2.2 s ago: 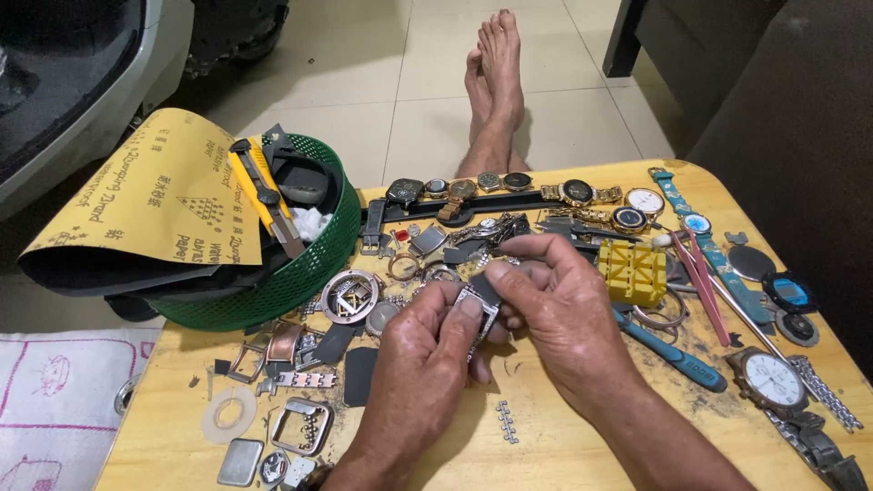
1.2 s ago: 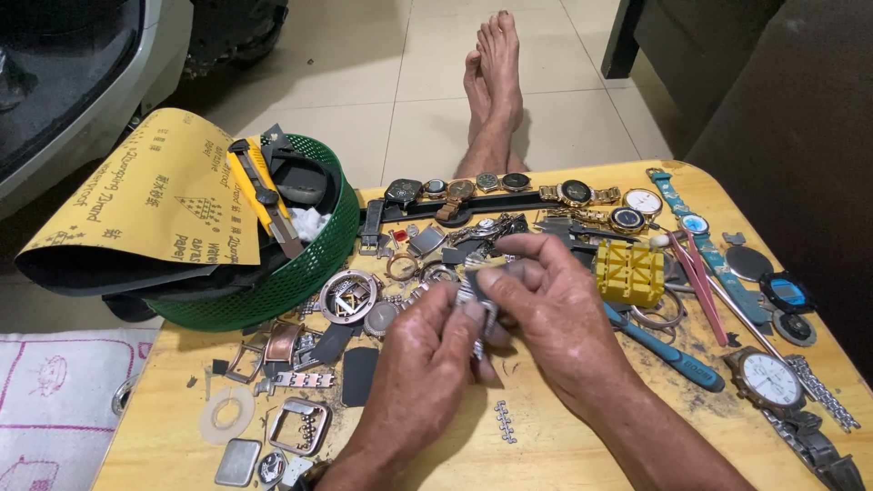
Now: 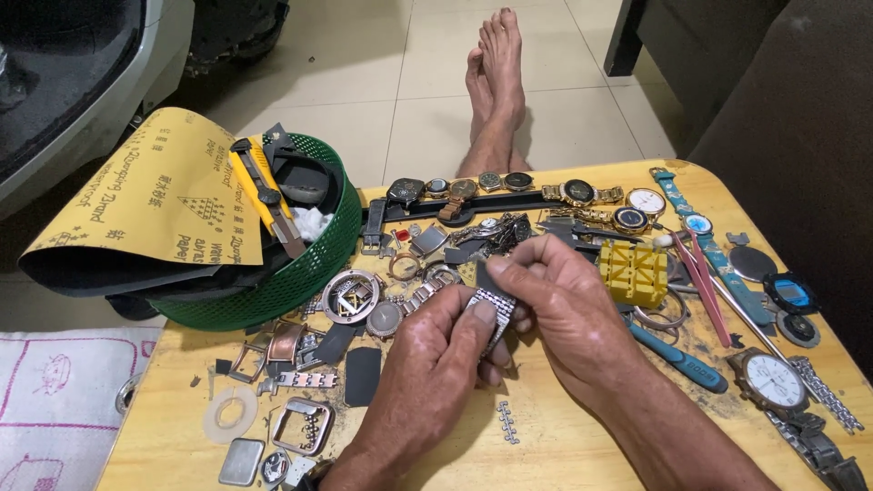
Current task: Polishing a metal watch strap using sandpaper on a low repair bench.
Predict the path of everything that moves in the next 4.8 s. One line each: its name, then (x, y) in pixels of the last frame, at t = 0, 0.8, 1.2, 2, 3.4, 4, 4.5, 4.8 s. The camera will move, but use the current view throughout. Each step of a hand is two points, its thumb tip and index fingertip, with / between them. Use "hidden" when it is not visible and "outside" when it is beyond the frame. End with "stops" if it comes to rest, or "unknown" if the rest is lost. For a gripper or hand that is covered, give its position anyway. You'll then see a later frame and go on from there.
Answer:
silver square-case watch with metal link strap: (494, 304) (488, 306) (476, 302) (492, 306) (497, 303) (501, 306) (489, 303) (502, 304)
left hand: (486, 310)/(507, 325) (497, 313)/(507, 329) (478, 304)/(492, 320) (489, 317)/(503, 337) (491, 315)/(505, 336) (495, 318)/(507, 344) (486, 308)/(500, 329) (494, 319)/(506, 342)
right hand: (501, 271)/(504, 271) (496, 272)/(490, 259) (492, 285)/(481, 256) (490, 271)/(491, 257) stops

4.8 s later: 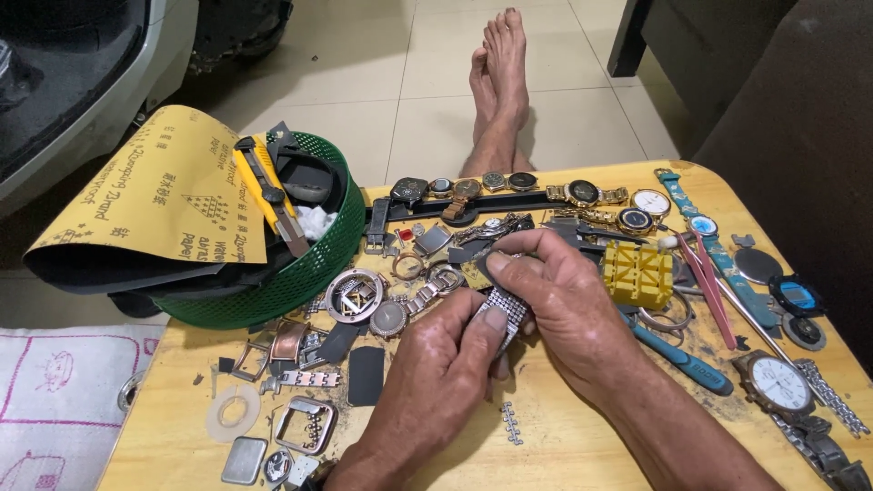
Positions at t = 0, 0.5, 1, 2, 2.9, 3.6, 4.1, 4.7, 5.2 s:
silver square-case watch with metal link strap: (505, 306) (487, 306) (495, 312) (473, 273) (475, 275) (494, 310) (487, 305) (483, 297) (473, 279)
left hand: (497, 320)/(509, 343) (483, 303)/(490, 333) (488, 307)/(502, 331) (470, 296)/(486, 314) (476, 303)/(490, 323) (499, 321)/(501, 352) (494, 314)/(495, 342) (487, 308)/(501, 322) (479, 298)/(496, 309)
right hand: (497, 265)/(493, 252) (491, 282)/(487, 251) (492, 280)/(487, 242) (490, 278)/(494, 245) (489, 280)/(502, 228) (494, 276)/(494, 249) (495, 281)/(495, 245) (496, 280)/(495, 237) (497, 274)/(499, 234)

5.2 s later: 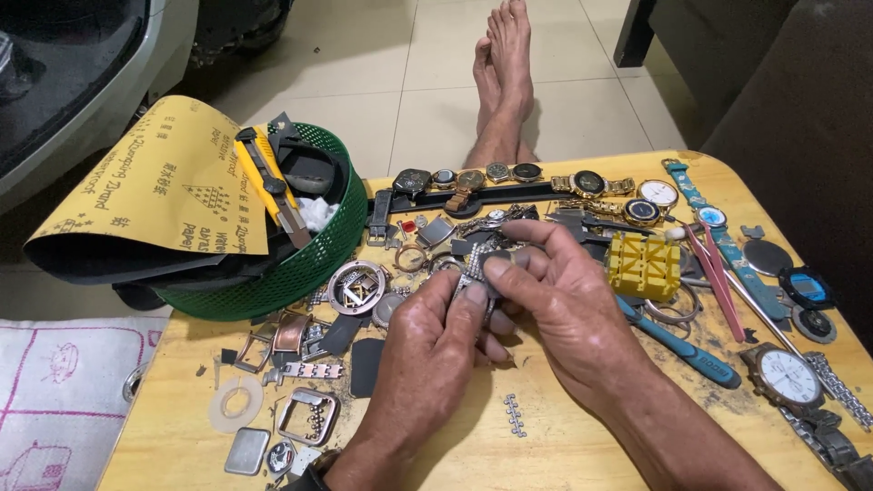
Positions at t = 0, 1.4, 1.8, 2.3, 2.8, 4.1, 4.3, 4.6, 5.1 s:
silver square-case watch with metal link strap: (476, 273) (468, 269) (478, 275) (474, 282) (493, 292) (501, 302) (496, 299) (494, 290) (501, 297)
small folded piece of sandpaper: (495, 267) (490, 295) (498, 275) (491, 284) (495, 268) (505, 276) (489, 277) (490, 278) (504, 275)
left hand: (482, 293)/(499, 304) (469, 287)/(493, 289) (482, 296)/(506, 302) (465, 278)/(496, 296) (482, 298)/(507, 321) (498, 318)/(516, 330) (486, 314)/(512, 322) (490, 304)/(509, 322) (493, 313)/(515, 322)
right hand: (500, 269)/(502, 228) (491, 276)/(495, 232) (502, 258)/(507, 241) (492, 274)/(483, 251) (502, 262)/(506, 243) (509, 263)/(523, 234) (501, 271)/(516, 245) (497, 280)/(507, 239) (511, 256)/(519, 238)

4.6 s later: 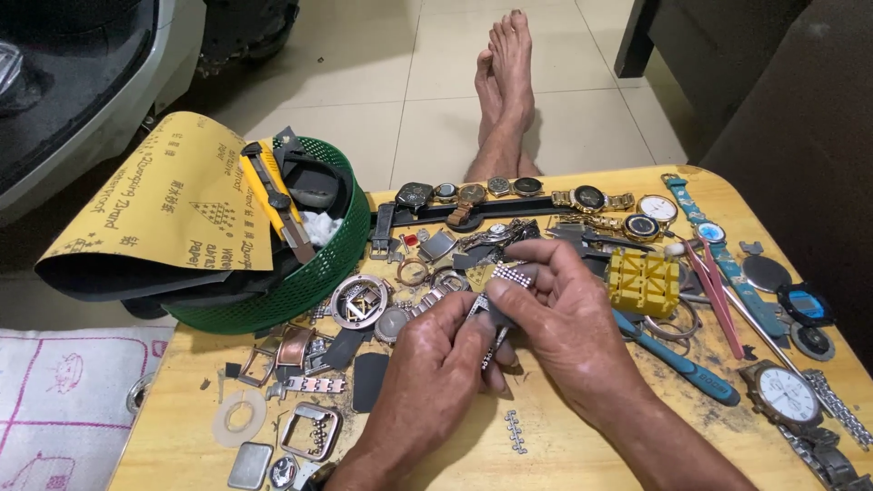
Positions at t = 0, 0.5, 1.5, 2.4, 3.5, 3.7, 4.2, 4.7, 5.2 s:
silver square-case watch with metal link strap: (494, 303) (500, 310) (503, 321) (479, 292) (505, 321) (502, 316) (482, 289) (506, 318) (502, 318)
small folded piece of sandpaper: (490, 291) (503, 287) (496, 304) (494, 312) (494, 303) (504, 291) (492, 313) (505, 292) (494, 293)
left hand: (490, 318)/(508, 335) (492, 327)/(514, 335) (493, 326)/(512, 330) (474, 311)/(495, 313) (492, 322)/(508, 332) (495, 324)/(512, 338) (473, 319)/(494, 323) (496, 327)/(513, 346) (491, 326)/(510, 344)
right hand: (496, 293)/(507, 251) (510, 269)/(518, 251) (498, 288)/(516, 249) (495, 292)/(510, 252) (502, 284)/(511, 250) (513, 276)/(520, 250) (495, 295)/(503, 253) (513, 274)/(516, 252) (504, 280)/(507, 254)

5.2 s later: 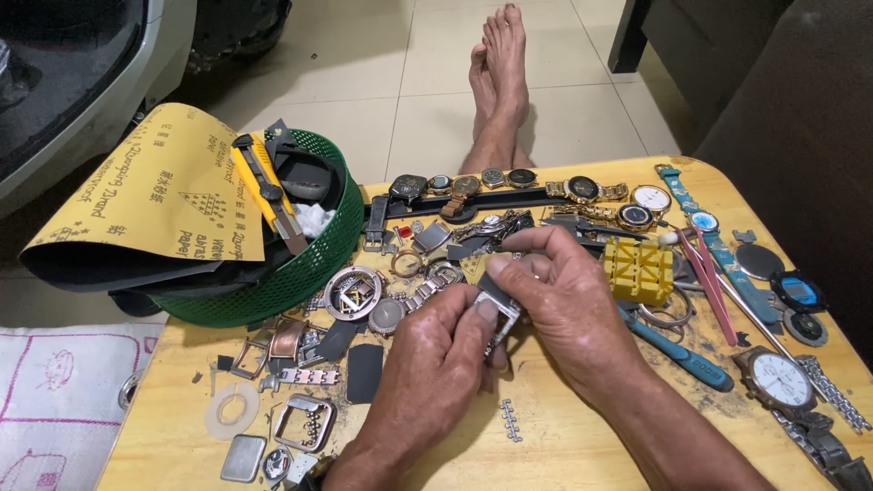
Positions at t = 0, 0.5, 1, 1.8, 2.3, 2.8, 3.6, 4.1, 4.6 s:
silver square-case watch with metal link strap: (499, 306) (480, 275) (482, 288) (482, 294) (503, 315) (482, 296) (486, 299) (493, 297) (497, 312)
small folded piece of sandpaper: (491, 281) (491, 298) (492, 284) (489, 287) (490, 287) (500, 300) (493, 281) (494, 268) (480, 282)
left hand: (488, 314)/(508, 332) (471, 303)/(487, 312) (483, 302)/(495, 322) (476, 300)/(490, 309) (489, 317)/(499, 337) (471, 298)/(495, 309) (479, 300)/(498, 314) (477, 304)/(494, 318) (479, 311)/(489, 335)
right hand: (500, 267)/(504, 242) (495, 279)/(504, 240) (506, 269)/(511, 241) (499, 274)/(500, 245) (495, 277)/(500, 253) (500, 281)/(501, 242) (505, 270)/(508, 243) (503, 272)/(506, 242) (490, 281)/(478, 257)

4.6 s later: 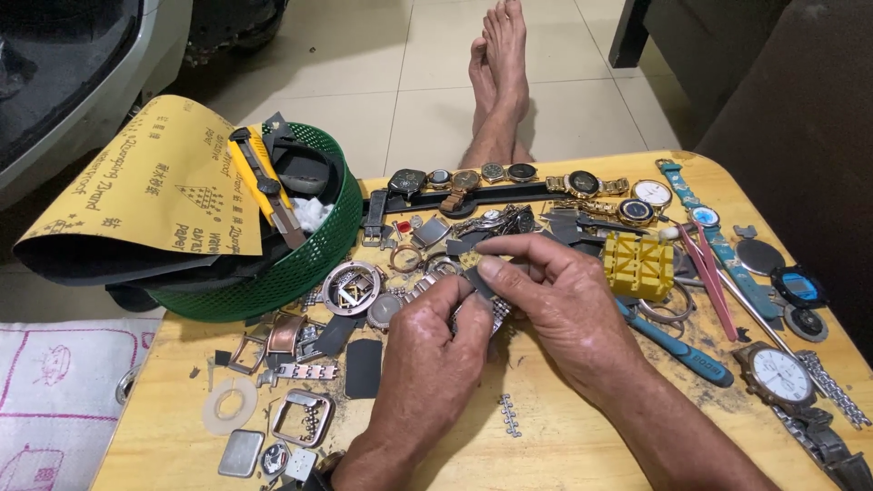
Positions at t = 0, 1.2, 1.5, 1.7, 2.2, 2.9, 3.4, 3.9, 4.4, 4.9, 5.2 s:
silver square-case watch with metal link strap: (496, 307) (484, 310) (483, 305) (476, 306) (476, 302) (477, 301) (474, 302) (486, 306) (483, 302) (486, 289) (485, 286)
small folded piece of sandpaper: (479, 277) (479, 279) (490, 281) (481, 280) (483, 281) (494, 286) (482, 291) (491, 281) (489, 282) (495, 291) (504, 273)
left hand: (479, 306)/(488, 330) (503, 328)/(504, 313) (500, 325)/(496, 313) (499, 322)/(495, 304) (498, 321)/(496, 307) (491, 322)/(505, 316) (490, 319)/(499, 322) (506, 333)/(509, 322) (501, 330)/(509, 321) (496, 325)/(504, 318) (486, 309)/(505, 305)
right hand: (489, 276)/(477, 251) (487, 282)/(487, 268) (496, 279)/(488, 241) (487, 286)/(480, 262) (492, 282)/(488, 254) (495, 274)/(496, 263) (485, 287)/(486, 254) (493, 278)/(498, 257) (492, 274)/(490, 264) (498, 279)/(502, 246) (502, 261)/(506, 245)

